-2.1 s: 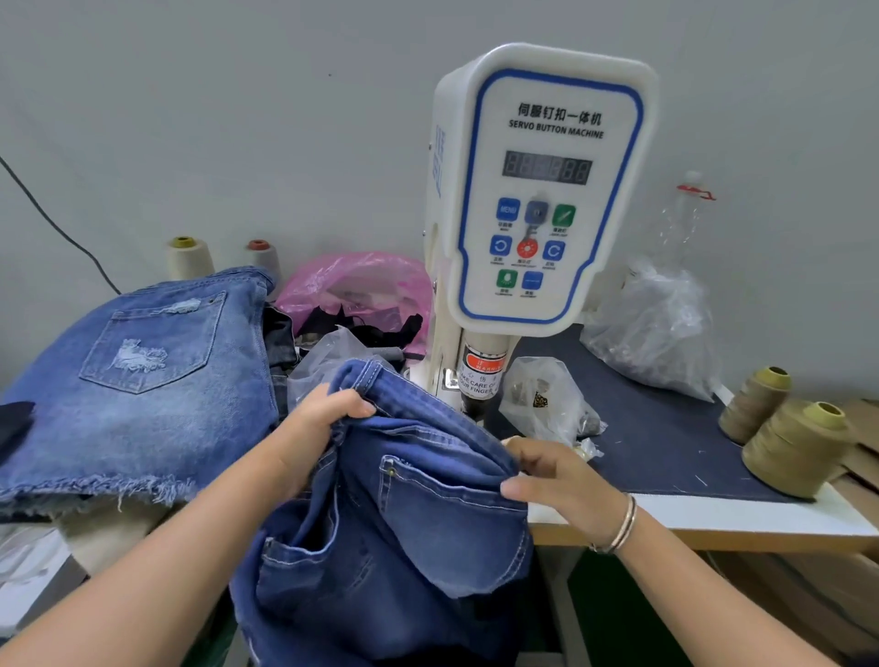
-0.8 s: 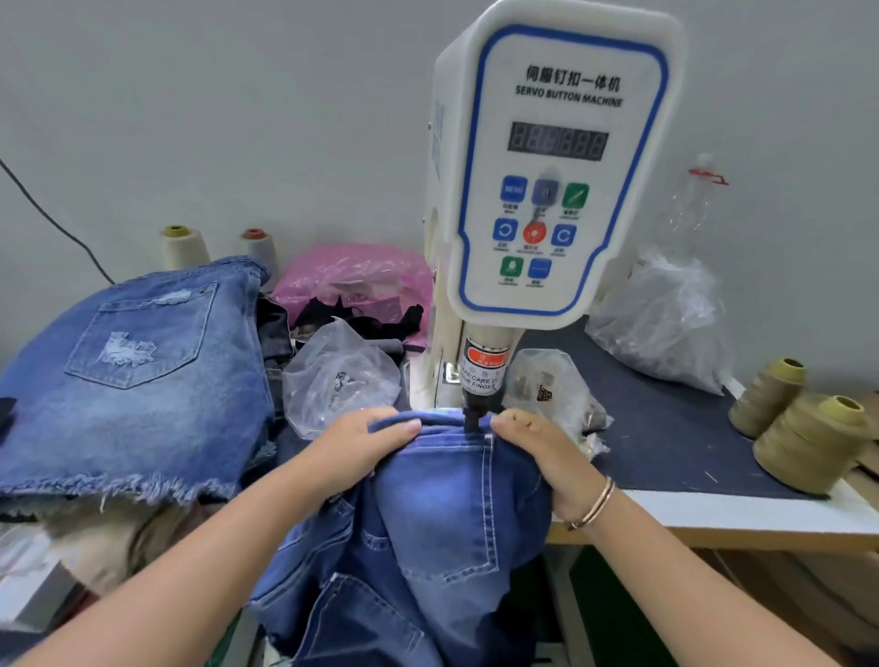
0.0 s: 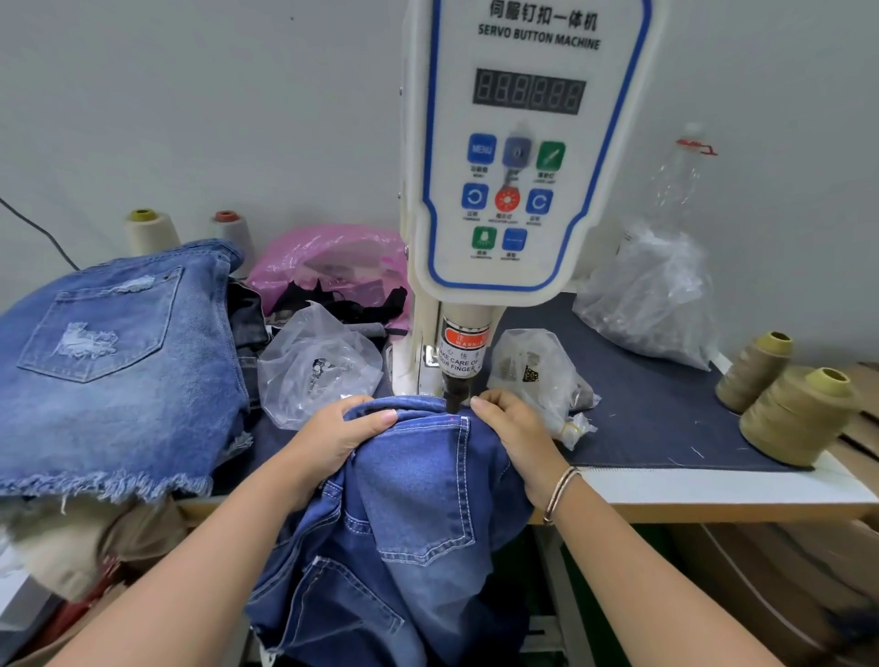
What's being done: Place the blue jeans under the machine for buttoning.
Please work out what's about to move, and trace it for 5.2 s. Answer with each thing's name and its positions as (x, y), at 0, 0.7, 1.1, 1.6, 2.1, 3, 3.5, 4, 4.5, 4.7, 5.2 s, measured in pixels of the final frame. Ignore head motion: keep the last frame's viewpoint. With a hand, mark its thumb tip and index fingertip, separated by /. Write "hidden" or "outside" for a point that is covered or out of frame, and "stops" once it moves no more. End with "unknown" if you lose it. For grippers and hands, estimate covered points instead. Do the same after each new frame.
dark blue jeans with white stitching: (391, 529) (405, 532) (416, 535) (397, 556) (385, 557) stops
left hand: (397, 411)/(402, 412) (407, 402)/(441, 410) (439, 412)/(447, 454) (417, 456)/(395, 483) (386, 471)/(353, 478) (383, 454)/(355, 467) stops
right hand: (469, 398)/(467, 410) (484, 401)/(470, 407) (481, 397)/(458, 394) (471, 441)/(460, 456) (531, 371)/(531, 373) (458, 416)/(468, 425) (447, 413)/(448, 418) (453, 408)/(452, 416) (452, 413)/(452, 423) (451, 410)/(451, 421) (455, 418)/(447, 416)

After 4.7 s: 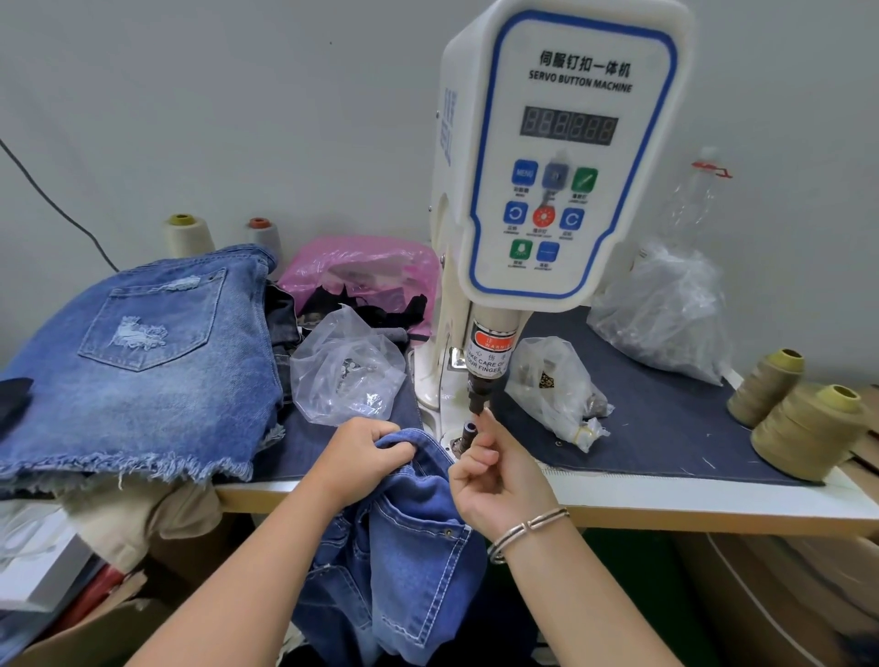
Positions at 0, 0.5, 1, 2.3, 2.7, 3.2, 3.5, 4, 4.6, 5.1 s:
dark blue jeans with white stitching: (398, 553) (400, 552) (397, 551) (376, 572) (393, 564) (389, 556) (393, 561) (390, 558) (391, 558) (392, 565)
left hand: (406, 448)/(381, 463) (404, 447)/(379, 463) (406, 448)/(380, 463) (419, 448)/(378, 465) (402, 446)/(404, 454) (397, 446)/(395, 458) (399, 449)/(398, 460) (402, 453)/(391, 466) (404, 454)/(395, 466) (410, 456)/(387, 465)
right hand: (473, 411)/(474, 421) (479, 416)/(471, 415) (460, 412)/(458, 409) (459, 431)/(469, 388) (350, 365)/(333, 371) (369, 376)/(361, 370) (368, 373)/(359, 373) (370, 373)/(358, 371) (373, 379)/(361, 372) (355, 367)/(351, 370)

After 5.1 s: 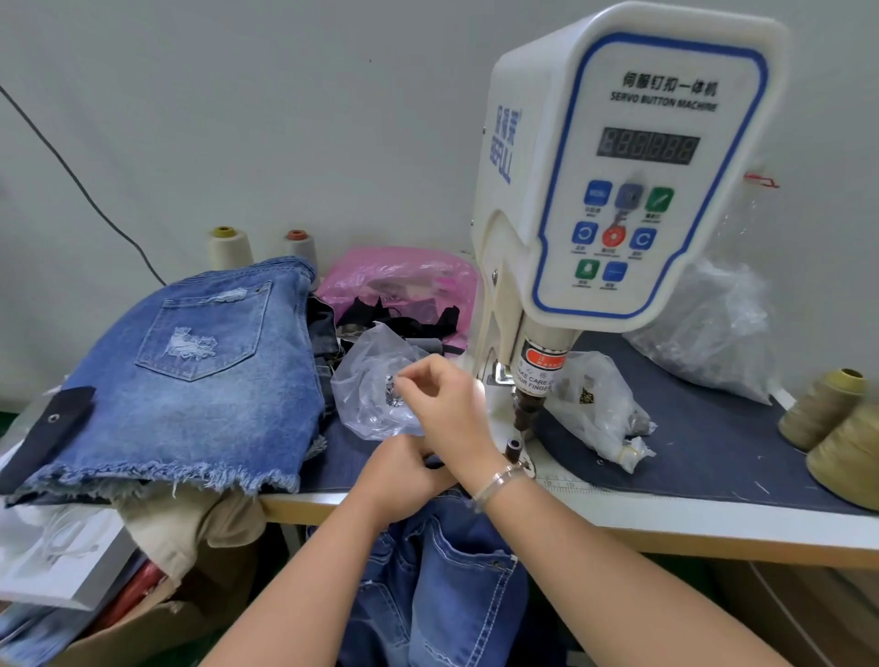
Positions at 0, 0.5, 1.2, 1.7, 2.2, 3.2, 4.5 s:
dark blue jeans with white stitching: (437, 584) (445, 576) (442, 575) (428, 565) (500, 596) (483, 563) (473, 571)
left hand: (454, 473)/(430, 481) (448, 476)/(422, 481) (448, 475)/(425, 480) (456, 449)/(448, 467) (463, 530)/(492, 510) (484, 448)/(475, 462) (463, 444)/(443, 472)
right hand: (400, 382)/(397, 385) (533, 439)/(533, 430) (516, 443)/(500, 435) (467, 559)/(459, 530) (517, 461)/(526, 488) (526, 435)/(528, 464) (592, 404)/(587, 410)

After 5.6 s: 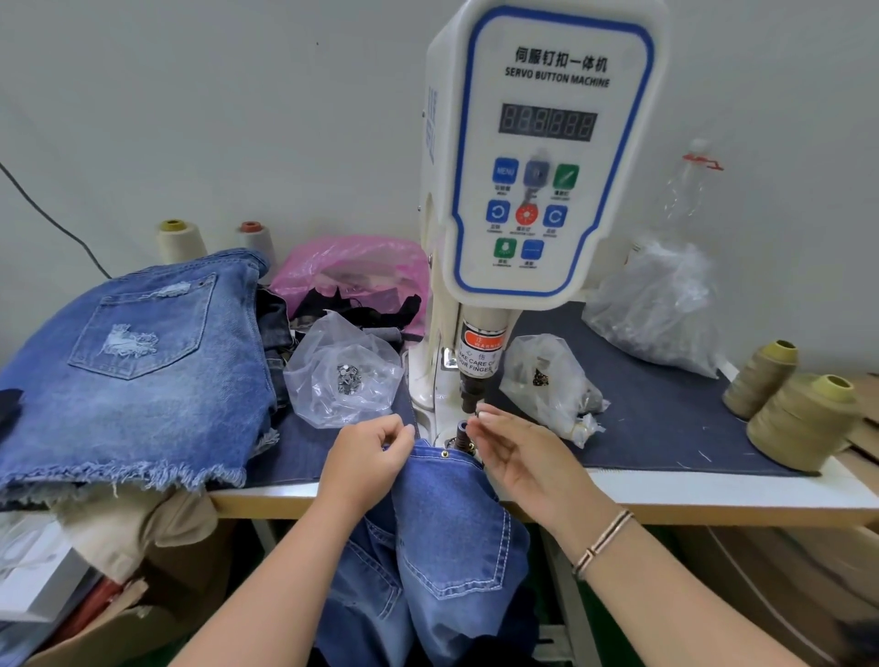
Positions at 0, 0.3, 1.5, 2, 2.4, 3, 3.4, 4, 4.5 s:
dark blue jeans with white stitching: (426, 557) (424, 557) (417, 565) (416, 564) (415, 561) (411, 569) (424, 561) (426, 561) (436, 554)
left hand: (410, 425)/(397, 457) (409, 424)/(395, 455) (410, 428)/(397, 456) (403, 443)/(388, 462) (395, 446)/(389, 462) (403, 451)/(389, 473) (408, 432)/(385, 458) (412, 429)/(389, 457) (445, 388)/(431, 424)
right hand: (475, 425)/(469, 416) (470, 417)/(472, 404) (447, 459)/(452, 451) (374, 377)/(358, 378) (368, 375)/(358, 374) (352, 362)/(354, 371) (471, 435)/(468, 440) (467, 423)/(459, 415) (475, 451)/(474, 464)

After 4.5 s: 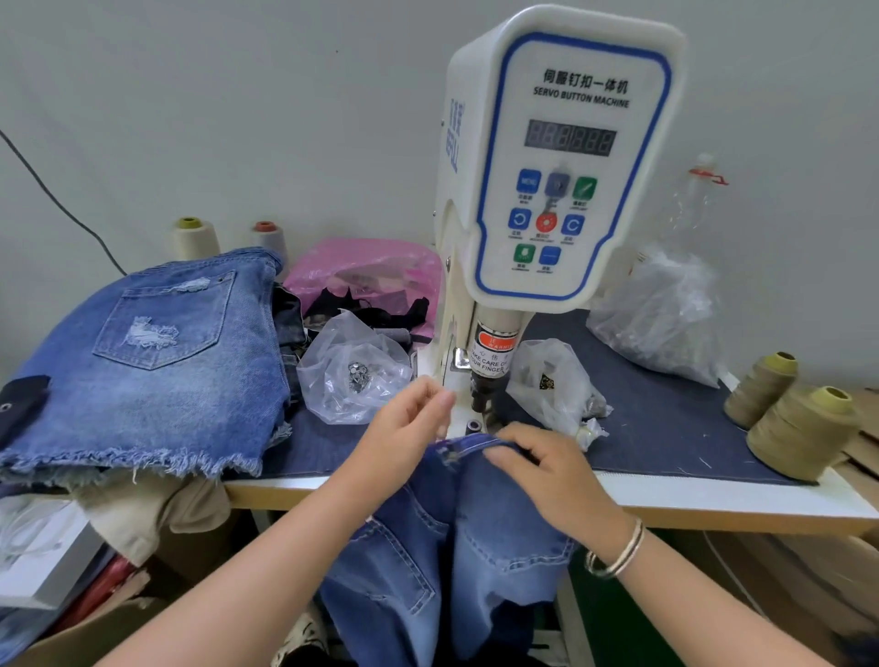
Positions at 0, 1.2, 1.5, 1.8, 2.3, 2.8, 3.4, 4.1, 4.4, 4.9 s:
dark blue jeans with white stitching: (446, 547) (549, 563) (517, 550) (510, 536) (508, 540) (508, 542) (497, 565) (493, 562) (489, 571) (483, 574)
left hand: (459, 387)/(444, 422) (480, 474)/(466, 471) (435, 436)/(429, 457) (440, 417)/(444, 433) (442, 428)/(437, 442) (444, 433)/(438, 445) (441, 468)/(424, 482) stops
right hand: (484, 449)/(485, 461) (507, 438)/(493, 436) (481, 430)/(488, 450) (488, 417)/(490, 428) (491, 416)/(487, 434) (492, 421)/(494, 439) (556, 383)/(546, 387) (545, 378)/(542, 384) (499, 394)/(505, 401) (479, 410)/(482, 416)

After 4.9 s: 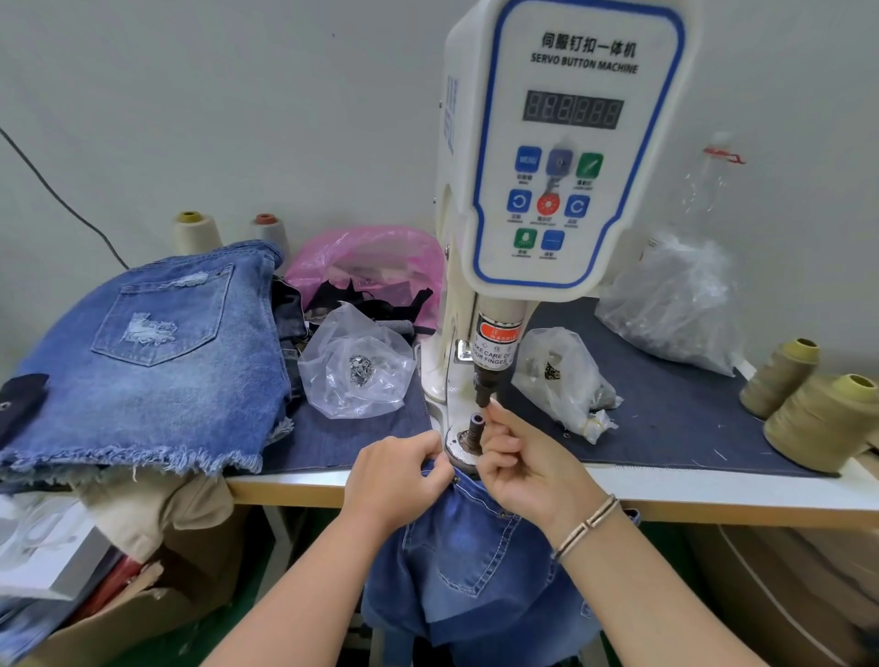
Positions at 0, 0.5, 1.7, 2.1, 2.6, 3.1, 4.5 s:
dark blue jeans with white stitching: (488, 571) (482, 575) (449, 561) (447, 560) (451, 559) (487, 558) (487, 558)
right hand: (482, 404)/(485, 410) (483, 400)/(476, 399) (368, 377)/(359, 363) (367, 374)/(357, 362) (362, 351)/(358, 362) (484, 413)/(482, 413) (497, 435)/(482, 430)

